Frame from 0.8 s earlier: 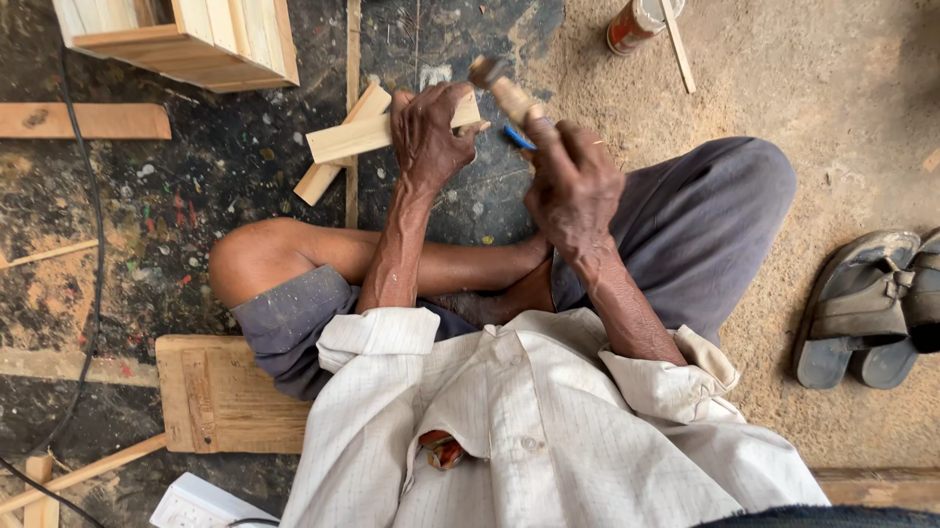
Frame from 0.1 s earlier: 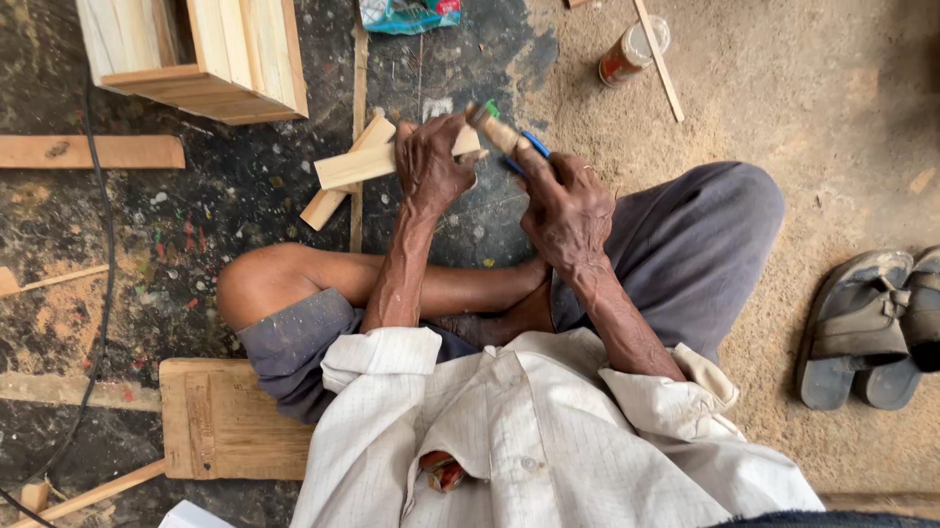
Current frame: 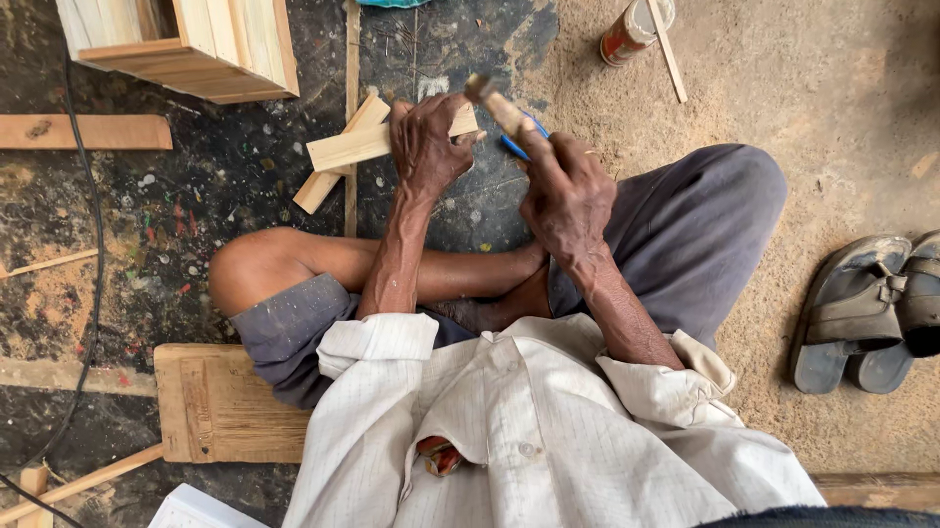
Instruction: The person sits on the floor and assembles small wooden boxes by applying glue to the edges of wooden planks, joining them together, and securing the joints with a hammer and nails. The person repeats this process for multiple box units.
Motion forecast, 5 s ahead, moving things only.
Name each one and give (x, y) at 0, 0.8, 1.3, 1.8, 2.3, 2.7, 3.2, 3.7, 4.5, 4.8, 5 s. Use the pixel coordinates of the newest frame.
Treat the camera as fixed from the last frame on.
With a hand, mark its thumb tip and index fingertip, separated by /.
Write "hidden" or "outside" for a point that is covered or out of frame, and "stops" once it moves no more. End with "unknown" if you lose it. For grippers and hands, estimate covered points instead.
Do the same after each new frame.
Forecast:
wooden-handled hammer: (511, 119) (513, 115) (516, 114) (509, 112) (506, 113) (507, 117) (509, 114) (499, 114) (517, 150) stops
pale wooden plank: (389, 138) (390, 136) (392, 134) (392, 133) (392, 132) (395, 134) (394, 133) (393, 132) (388, 104) stops
left hand: (472, 128)/(466, 98) (477, 133)/(465, 104) (472, 131)/(469, 97) (475, 131)/(469, 96) (479, 131)/(470, 94) (476, 129)/(471, 90) (475, 133)/(459, 67) (478, 130)/(461, 67) (478, 101)/(486, 61) (483, 92)/(484, 62) (490, 86)/(485, 49)
right hand: (539, 167)/(524, 127) (537, 166)/(524, 119) (538, 167)/(526, 125) (539, 169)/(524, 122) (539, 169)/(525, 123) (539, 161)/(526, 122) (538, 168)/(522, 120) (528, 159)/(514, 120) (497, 161)/(523, 111) (486, 164)/(516, 109) (478, 163)/(517, 106)

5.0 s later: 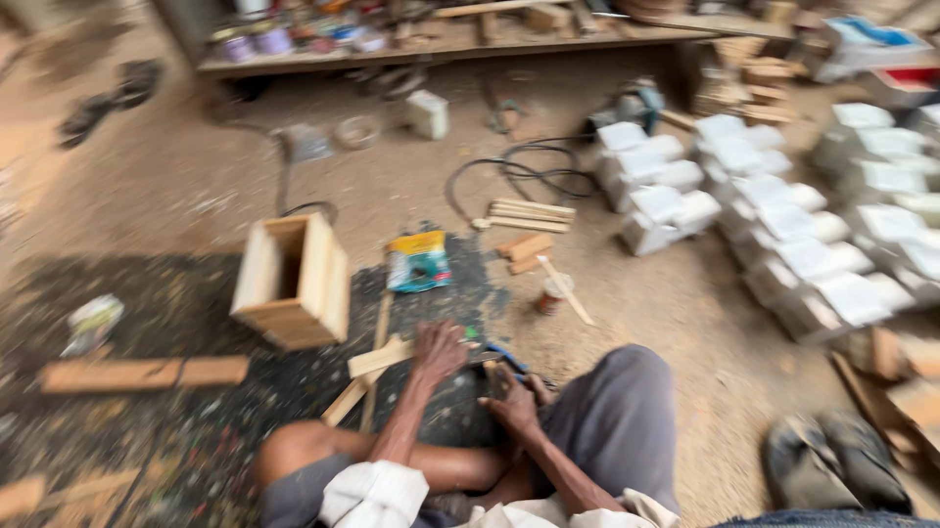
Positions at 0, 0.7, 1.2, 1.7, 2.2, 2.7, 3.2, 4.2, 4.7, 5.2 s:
pale wooden plank: (405, 351) (446, 343) (448, 348) (446, 346) (442, 345) (439, 345) (439, 345) (412, 347) stops
left hand: (474, 339)/(470, 319) (453, 362)/(449, 322) (458, 355)/(458, 313) (457, 356)/(457, 314) (456, 362)/(455, 320) (452, 364)/(452, 321) (448, 364)/(446, 322) (452, 358)/(439, 317) (453, 356)/(439, 316) (432, 352)/(403, 316)
right hand: (469, 393)/(494, 353) (530, 264)/(550, 211) (557, 201)/(566, 120) (581, 195)/(585, 112) (584, 202)/(582, 122) (604, 224)/(610, 148) outside (696, 191)/(694, 132) (553, 346)/(562, 320) (514, 384)/(523, 344)

